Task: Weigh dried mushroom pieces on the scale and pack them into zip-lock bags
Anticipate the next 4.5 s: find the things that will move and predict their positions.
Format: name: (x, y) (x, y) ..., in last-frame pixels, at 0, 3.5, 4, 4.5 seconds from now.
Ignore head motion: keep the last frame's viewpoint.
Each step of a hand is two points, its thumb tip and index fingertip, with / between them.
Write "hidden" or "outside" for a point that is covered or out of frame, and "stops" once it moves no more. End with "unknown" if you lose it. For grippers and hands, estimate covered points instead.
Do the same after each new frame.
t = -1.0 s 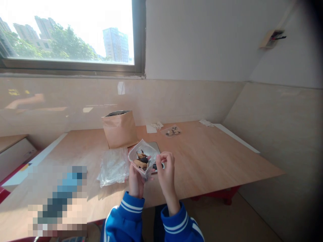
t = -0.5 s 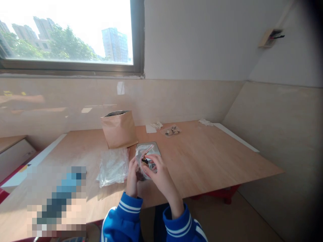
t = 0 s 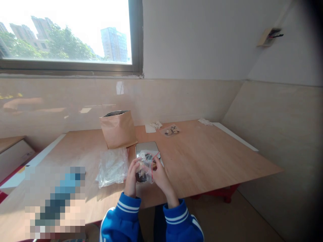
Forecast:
clear zip-lock bag: (145, 166) hidden (117, 165) (116, 163)
brown kraft paper pouch: (118, 130) (116, 138) (115, 140) (117, 138)
right hand: (144, 166)/(147, 154) (113, 131)/(114, 131) (105, 128)/(113, 131) (115, 131)/(108, 132)

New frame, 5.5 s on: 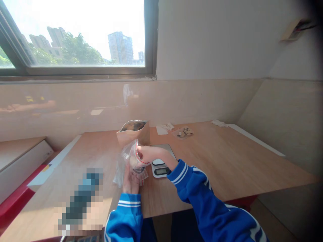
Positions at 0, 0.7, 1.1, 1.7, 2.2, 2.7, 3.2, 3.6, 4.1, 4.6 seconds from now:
clear zip-lock bag: hidden (134, 159) (136, 157) (134, 157) (135, 157) (138, 156) (147, 166) (150, 169) (147, 172) (139, 165)
brown kraft paper pouch: (134, 134) (134, 134) (134, 134) (131, 135) (140, 129) stops
few dried mushroom pieces: (139, 157) (141, 154) (144, 150) hidden hidden hidden hidden hidden hidden hidden
right hand: (139, 166)/(138, 158) (138, 163)/(141, 163) (141, 154)/(143, 158) (137, 120)/(132, 121) (138, 126)/(130, 121) (142, 139)/(144, 135) (153, 157)/(152, 158) (156, 154)/(154, 160) (155, 154)/(152, 157) (149, 150)/(147, 153)

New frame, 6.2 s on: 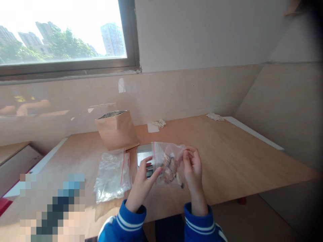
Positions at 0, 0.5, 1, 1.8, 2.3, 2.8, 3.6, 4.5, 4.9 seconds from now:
clear zip-lock bag: (169, 163) (143, 175) (137, 175) (138, 173) (143, 174) (142, 171) (133, 172) (126, 171) (126, 172)
handful of dried mushroom pieces: hidden hidden hidden hidden hidden hidden (142, 170) (137, 169) (129, 114)
left hand: (159, 170)/(155, 161) (142, 169)/(142, 176) (139, 170)/(139, 178) (116, 172)/(113, 184) (134, 170)/(147, 163) (133, 169)/(135, 161) (122, 168)/(131, 164) (125, 172)/(127, 165) unknown
right hand: (185, 154)/(184, 154) (148, 169)/(150, 177) (139, 175)/(139, 184) (162, 161)/(165, 173) (158, 163)/(159, 175) (146, 171)/(144, 167) (138, 176)/(142, 171) (135, 171)/(132, 163) (128, 116)/(129, 111)

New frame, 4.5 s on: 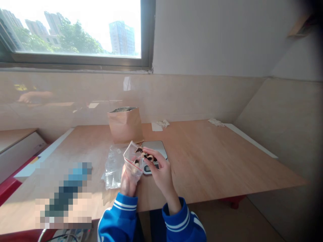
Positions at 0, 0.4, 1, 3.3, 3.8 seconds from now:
clear zip-lock bag: (134, 161) (133, 162) (133, 165) (136, 168) (135, 167)
brown kraft paper pouch: (125, 125) (125, 125) (125, 125) (120, 146) (120, 143)
handful of dried mushroom pieces: (148, 157) (144, 108) (131, 108) (125, 138) (129, 141)
right hand: (147, 159)/(144, 151) (144, 109)/(144, 105) (130, 111)/(128, 108) (125, 139)/(117, 136) (130, 143)/(128, 138)

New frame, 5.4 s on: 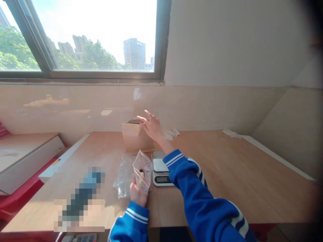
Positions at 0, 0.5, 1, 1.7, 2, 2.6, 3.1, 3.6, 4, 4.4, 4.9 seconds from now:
clear zip-lock bag: (142, 171) (147, 173) (148, 174) (149, 176) (150, 175) (150, 175) (155, 178) (137, 168) (132, 173) stops
smartphone: (83, 199) (83, 199) (83, 199) (83, 199) (83, 199) (83, 199) (83, 199) (83, 199) (83, 199) (84, 192) (85, 192)
few dried mushroom pieces: (142, 173) (147, 169) (149, 161) (131, 120) (133, 120) hidden hidden hidden hidden hidden hidden
right hand: (143, 124)/(140, 121) (146, 173)/(145, 174) (149, 163)/(148, 160) (135, 120)/(132, 119) (134, 120)/(133, 117) (136, 120)/(132, 121) (157, 155)/(157, 157) (184, 164)/(175, 163) (189, 167)/(182, 169) (195, 169)/(189, 170) (197, 170)/(192, 171)

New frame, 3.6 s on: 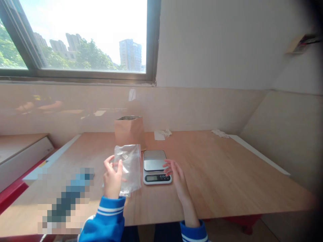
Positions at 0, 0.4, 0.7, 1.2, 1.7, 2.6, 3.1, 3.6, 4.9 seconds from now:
clear zip-lock bag: (127, 168) (123, 173) stops
smartphone: (70, 198) (70, 198) (71, 193) (73, 193) (75, 200) (75, 202) (72, 203) stops
left hand: (124, 161)/(116, 158) (94, 175)/(76, 173) (83, 186)/(66, 192) (85, 185)/(70, 191) (85, 192)/(68, 195) (75, 192)/(68, 194) (69, 195)/(67, 196) (76, 192)/(68, 194) (68, 205)/(66, 195)
right hand: (172, 163)/(164, 162) (177, 166)/(171, 168) (183, 167)/(179, 169) (185, 168)/(181, 170) stops

